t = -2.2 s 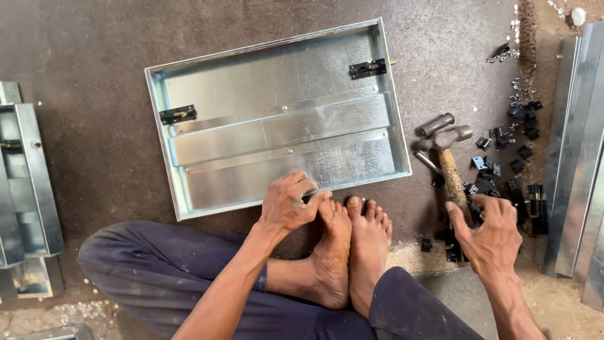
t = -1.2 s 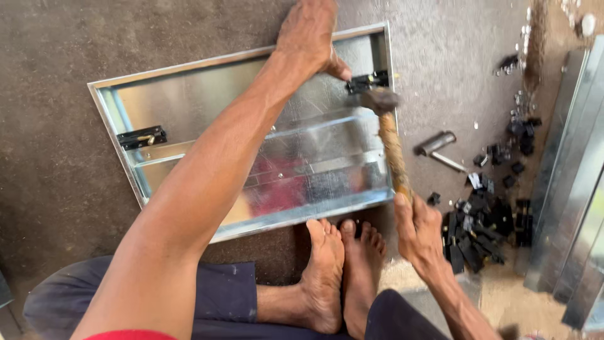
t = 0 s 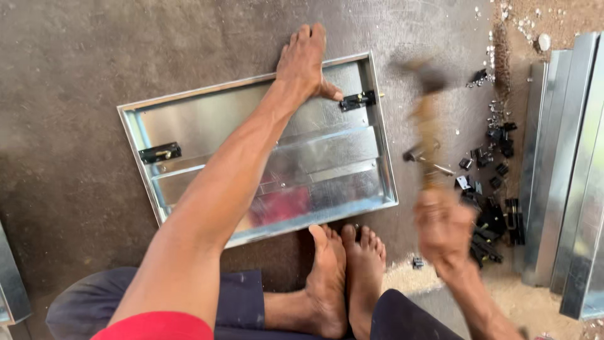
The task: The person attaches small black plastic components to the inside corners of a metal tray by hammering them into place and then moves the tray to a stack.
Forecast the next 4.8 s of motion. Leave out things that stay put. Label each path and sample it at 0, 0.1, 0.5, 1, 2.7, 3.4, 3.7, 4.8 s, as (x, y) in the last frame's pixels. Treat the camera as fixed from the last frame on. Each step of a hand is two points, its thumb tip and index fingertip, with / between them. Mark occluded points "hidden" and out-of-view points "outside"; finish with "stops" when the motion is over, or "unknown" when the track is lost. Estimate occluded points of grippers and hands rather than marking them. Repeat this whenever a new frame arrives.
metal tray with two black latches: (260, 151) (260, 151) (260, 151) (260, 151) outside outside outside hidden
wooden-handled hammer: (428, 137) (538, 136) (430, 125) (552, 134) hidden hidden (448, 148) (448, 148)
left hand: (340, 99)/(320, 30) (341, 100)/(319, 34) (339, 98)/(321, 35) (338, 99)/(319, 37) outside outside (117, 312)/(135, 305) (305, 226)/(303, 217)
right hand: (427, 192)/(419, 212) (465, 206)/(443, 212) (428, 196)/(417, 207) (468, 193)/(446, 188) (223, 297)/(201, 290) (220, 293)/(209, 289) (250, 248)/(245, 241) (370, 273)/(370, 255)

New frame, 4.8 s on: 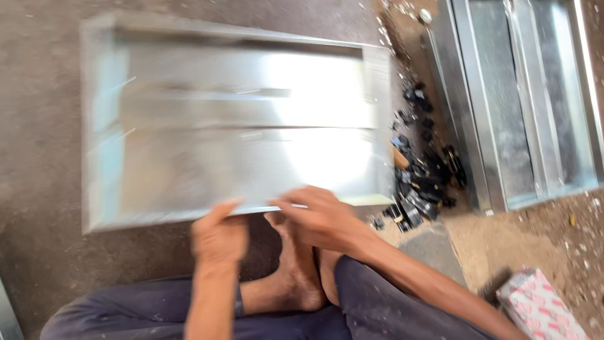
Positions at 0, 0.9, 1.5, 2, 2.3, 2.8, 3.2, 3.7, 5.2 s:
wooden-handled hammer: (399, 158) (399, 158) (399, 158) (399, 158) (399, 158) (399, 158) (399, 158) (329, 143) (384, 216)
shiny ribbed metal tray: (241, 127) (162, 140) stops
black latch with brass bolt: hidden (382, 184) (248, 150) (260, 145) (261, 143) (261, 140) (265, 130) (268, 135) (269, 129)
left hand: (232, 199)/(231, 193) (320, 206)/(317, 174) (249, 166)/(245, 145) (260, 155)/(262, 149) (266, 151)/(266, 143) (270, 152)/(264, 142) (277, 142)/(270, 134) (279, 146)/(270, 137) (316, 113)/(320, 104)
right hand: (283, 220)/(272, 202) (391, 198)/(383, 183) (401, 76)/(405, 71) (387, 82)/(375, 83) (296, 132)/(287, 129) (286, 150)/(295, 150) (308, 141)/(320, 131) (354, 182)/(359, 183) (397, 255)/(398, 274)

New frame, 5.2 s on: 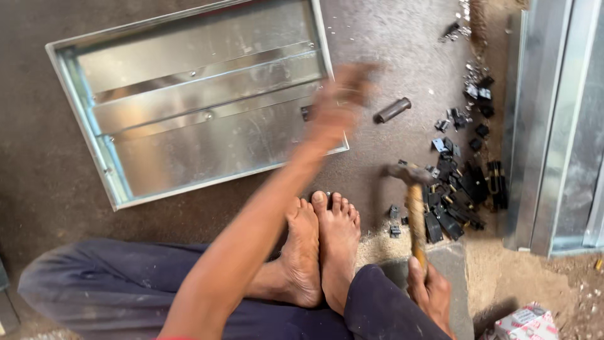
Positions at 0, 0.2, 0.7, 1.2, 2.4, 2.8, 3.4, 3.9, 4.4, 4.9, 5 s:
wooden-handled hammer: (416, 222) (405, 191) (383, 143) (421, 208) (583, 184) (414, 180) (429, 176) (429, 176) (429, 176) (413, 146) (379, 150)
black latch with brass bolt: (310, 112) (310, 112) (310, 112) (310, 112) (310, 112) (310, 112) (310, 112) (340, 66) (329, 89) stops
thin steel punch: hidden (323, 84) (333, 99) (360, 197) stops
thick steel cylinder tool: (393, 110) (393, 110) (393, 110) hidden (331, 95) (348, 110) (405, 192) (405, 192) (405, 192) (405, 192) hidden
left hand: (376, 92)/(382, 82) (323, 95)/(329, 80) (328, 97)/(332, 83) (410, 120)/(408, 103) (323, 104)/(327, 87) (339, 121)/(340, 107) (335, 162)/(309, 113) (314, 127)/(298, 124) (317, 149)/(309, 138) (318, 151)/(314, 142) (318, 150)/(314, 142)
right hand: (416, 261)/(411, 278) (412, 231)/(408, 251) (403, 194)/(403, 210) (426, 253)/(424, 270) (466, 206)/(449, 204) (416, 219)/(420, 224) (443, 37)/(449, 34) (353, 120)/(347, 108) (421, 186)/(444, 171) (418, 197)/(418, 196) (396, 194)/(393, 197)

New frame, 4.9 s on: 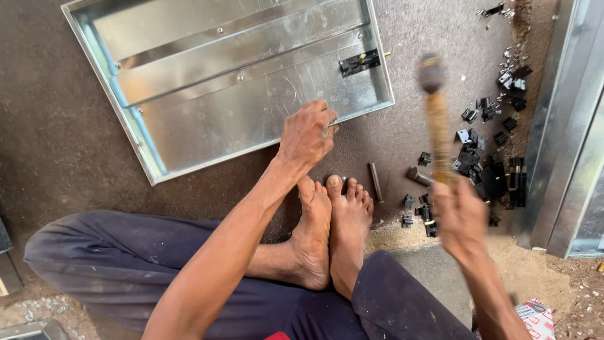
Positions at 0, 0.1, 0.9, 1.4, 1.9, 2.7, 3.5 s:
wooden-handled hammer: (438, 132) (401, 135) (402, 121) (397, 128) (405, 119) (404, 114) (407, 126)
left hand: (335, 131)/(332, 122) (336, 131)/(333, 121) (339, 131)/(336, 121) (338, 131)/(337, 121) (336, 61)/(330, 57) (339, 51)/(323, 35) (335, 50)/(330, 21)
right hand: (437, 186)/(434, 184) (415, 180)/(408, 184) (407, 170)/(403, 190) (406, 173)/(402, 194) (408, 170)/(404, 186) (414, 167)/(406, 188) (414, 163)/(404, 179)

